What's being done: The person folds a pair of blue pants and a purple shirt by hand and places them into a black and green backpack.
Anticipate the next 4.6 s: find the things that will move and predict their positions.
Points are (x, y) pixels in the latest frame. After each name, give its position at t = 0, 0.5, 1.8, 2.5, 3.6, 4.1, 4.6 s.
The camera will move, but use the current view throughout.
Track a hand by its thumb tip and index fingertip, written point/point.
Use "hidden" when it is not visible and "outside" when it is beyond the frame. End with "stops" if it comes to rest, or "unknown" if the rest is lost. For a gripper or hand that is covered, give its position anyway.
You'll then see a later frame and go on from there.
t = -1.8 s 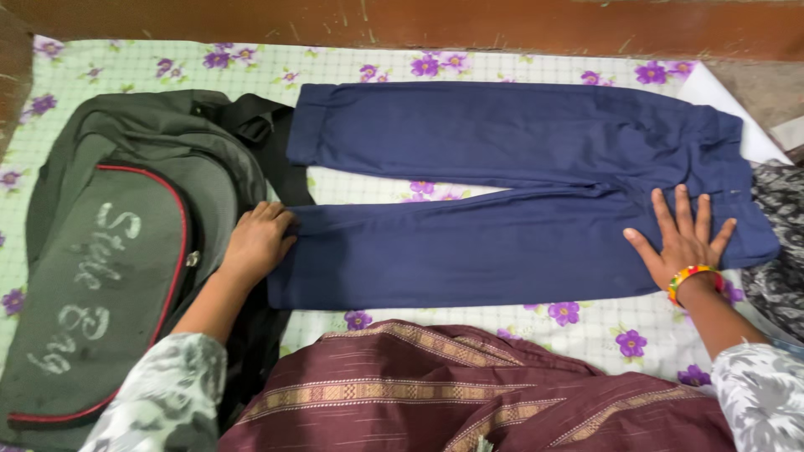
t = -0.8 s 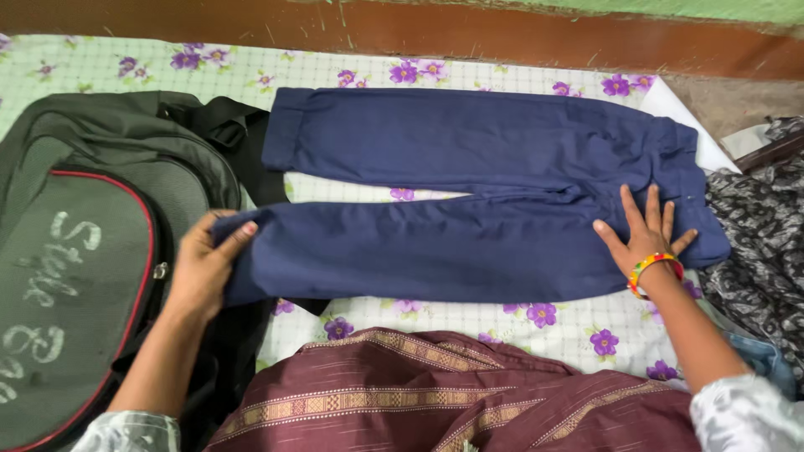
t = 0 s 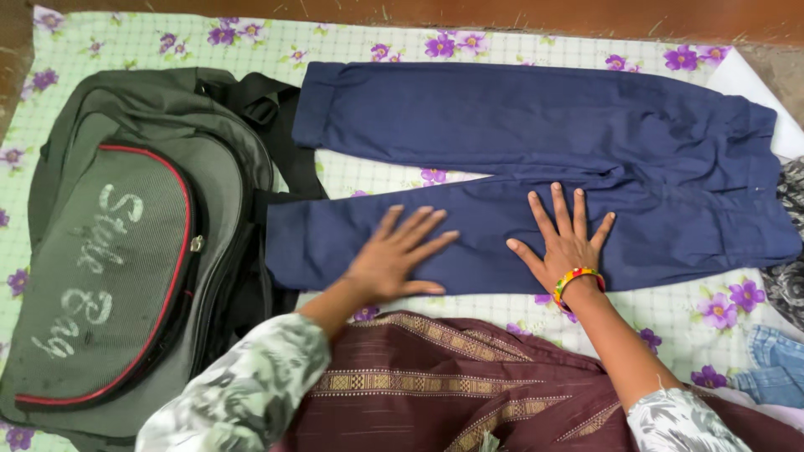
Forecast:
navy blue pants: (534, 180) (549, 180) (540, 179) (524, 160) (470, 238) (548, 241) (545, 219)
left hand: (441, 295)/(457, 236) (305, 283)/(312, 225) (332, 216)/(313, 178) (372, 97)/(340, 48) (229, 276)/(233, 258) (305, 272)/(277, 256) (317, 234)/(303, 238)
right hand: (510, 242)/(533, 191) (566, 225)/(599, 182) (665, 200)/(683, 181) (648, 104)/(678, 55) (779, 282)/(753, 262) (752, 223)/(791, 207) (680, 216)/(709, 185)

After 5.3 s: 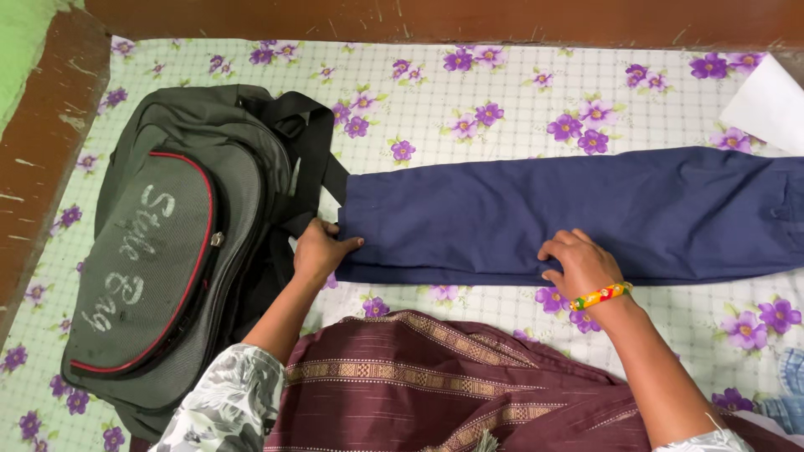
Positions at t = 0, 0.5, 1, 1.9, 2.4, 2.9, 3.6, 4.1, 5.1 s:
navy blue pants: (572, 217) (583, 219) (572, 224) (529, 226) (515, 218) (497, 219) (496, 226) (548, 227) (545, 220)
left hand: (359, 245)/(333, 236) (349, 250)/(336, 262) (334, 235)/(314, 224) (474, 264)/(480, 210) (469, 258)/(476, 202) (423, 253)/(429, 200) (482, 240)/(483, 192) (380, 217)/(360, 172) (334, 210)/(302, 205)
right hand: (547, 273)/(548, 260) (570, 271)/(571, 265) (540, 278)/(540, 269) (460, 209)/(492, 158) (653, 234)/(716, 216) (695, 270)/(772, 257) (520, 222)/(542, 175) (685, 211)/(747, 171) (686, 199)/(736, 166)

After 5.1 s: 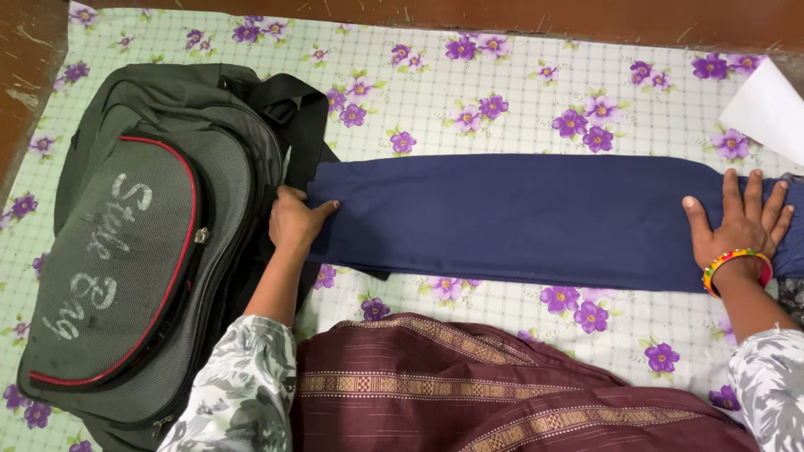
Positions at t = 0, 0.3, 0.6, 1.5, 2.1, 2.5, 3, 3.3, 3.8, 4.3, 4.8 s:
navy blue pants: (553, 220) (554, 222) (547, 224) (499, 215) (496, 225) (501, 225) (551, 225) (555, 227) (554, 231) (551, 226) (516, 232)
left hand: (337, 206)/(304, 200) (337, 207)/(315, 217) (330, 194)/(319, 190) (402, 227)/(394, 177) (401, 230)/(393, 178) (400, 235)/(393, 184) (468, 232)/(459, 177) (523, 253)/(526, 196) (331, 232)/(315, 204) (320, 204)/(296, 206) (323, 197)/(299, 181)
right hand: (688, 202)/(735, 172) (687, 204)/(732, 173) (676, 205)/(721, 173) (557, 214)/(592, 168) (551, 202)/(598, 164) (573, 204)/(622, 168) (692, 215)/(758, 186) (695, 216)/(759, 188) (690, 218)/(753, 189) (690, 213)/(753, 185) (591, 228)/(629, 182)

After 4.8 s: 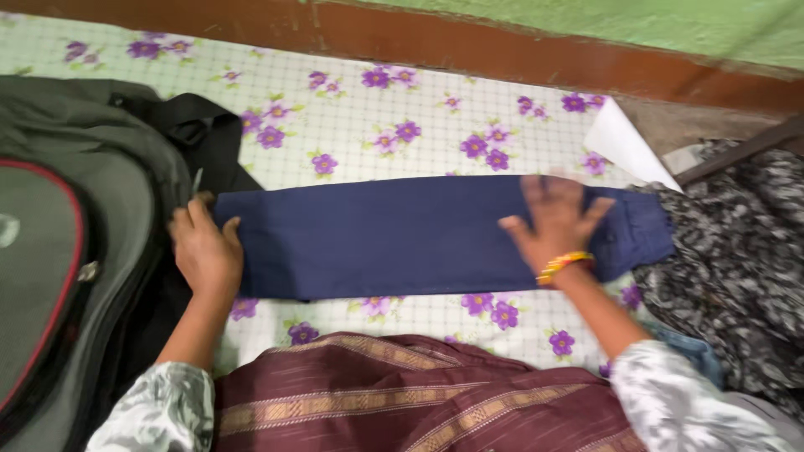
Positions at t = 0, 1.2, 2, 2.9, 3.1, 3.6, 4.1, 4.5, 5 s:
navy blue pants: (440, 235) (477, 175) (469, 213) (449, 219) (450, 220) (456, 218) (423, 216) (440, 214) (440, 213)
left hand: (240, 217)/(211, 202) (226, 190)/(227, 167) (250, 198)/(225, 188) (206, 200)/(202, 207) (203, 210)/(190, 199) (278, 210)/(266, 173) (213, 212)/(186, 210) (201, 197)/(184, 184) (189, 173)/(180, 174)
right hand: (502, 225)/(527, 183) (697, 206)/(703, 185) (589, 221)/(633, 205) (585, 222)/(623, 209) (585, 223)/(624, 209) (584, 221)/(623, 207) (637, 227)/(663, 224) (658, 227)/(676, 221) (662, 228)/(686, 211)

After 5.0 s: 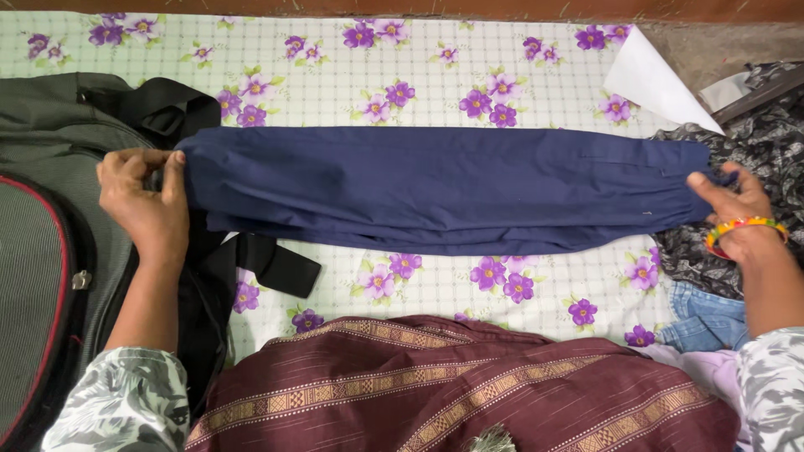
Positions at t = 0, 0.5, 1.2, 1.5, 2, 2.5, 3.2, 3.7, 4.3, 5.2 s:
navy blue pants: (446, 188) (446, 191) (447, 195) (444, 196) (450, 190) (454, 204) (481, 196) (472, 197) (426, 208) (468, 195)
left hand: (180, 163)/(171, 165) (221, 188)/(225, 190) (215, 180)/(224, 183) (216, 181)/(225, 182) (213, 182)/(221, 183) (283, 190)/(262, 161) (288, 194)/(254, 151) (316, 166)/(298, 120) (215, 155)/(204, 146) (208, 152)/(175, 131)
right hand: (691, 190)/(719, 169) (666, 197)/(678, 191) (584, 226)/(585, 227) (564, 237)/(564, 223) (602, 221)/(600, 224) (526, 243)/(529, 210) (576, 193)/(623, 150) (584, 173)/(639, 145) (614, 173)/(636, 149) (715, 155)/(718, 146)

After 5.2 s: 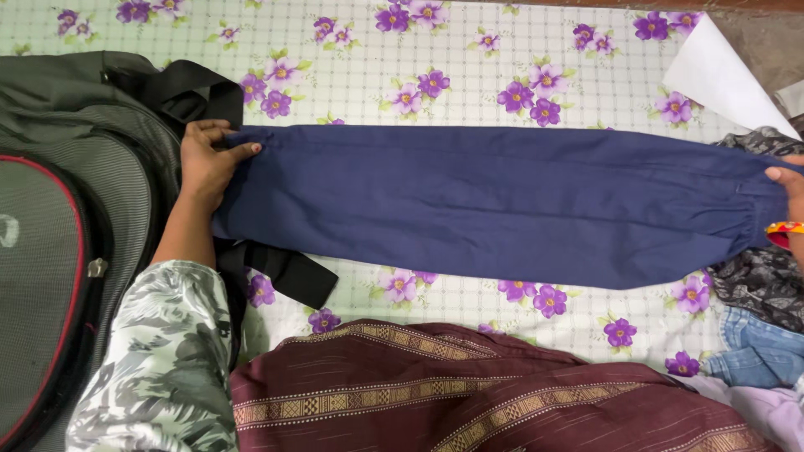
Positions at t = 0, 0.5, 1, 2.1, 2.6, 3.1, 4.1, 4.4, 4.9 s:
navy blue pants: (502, 203) (506, 200) (503, 200) (497, 199) (519, 201) (526, 207) (497, 203) (490, 203) (501, 200)
left hand: (261, 150)/(234, 129) (257, 141)/(250, 132) (266, 130)/(258, 127) (374, 192)/(347, 140) (518, 232)/(512, 173) (343, 172)/(327, 145) (293, 158)/(261, 125) (506, 199)/(494, 147) (382, 170)/(356, 123)
right hand: (770, 177)/(774, 168) (763, 161)/(785, 150) (777, 145)/(777, 148) (634, 199)/(692, 167) (631, 195)/(683, 164) (627, 200)/(680, 170) (626, 200)/(678, 168) (625, 200)/(678, 169) (633, 197)/(685, 165)

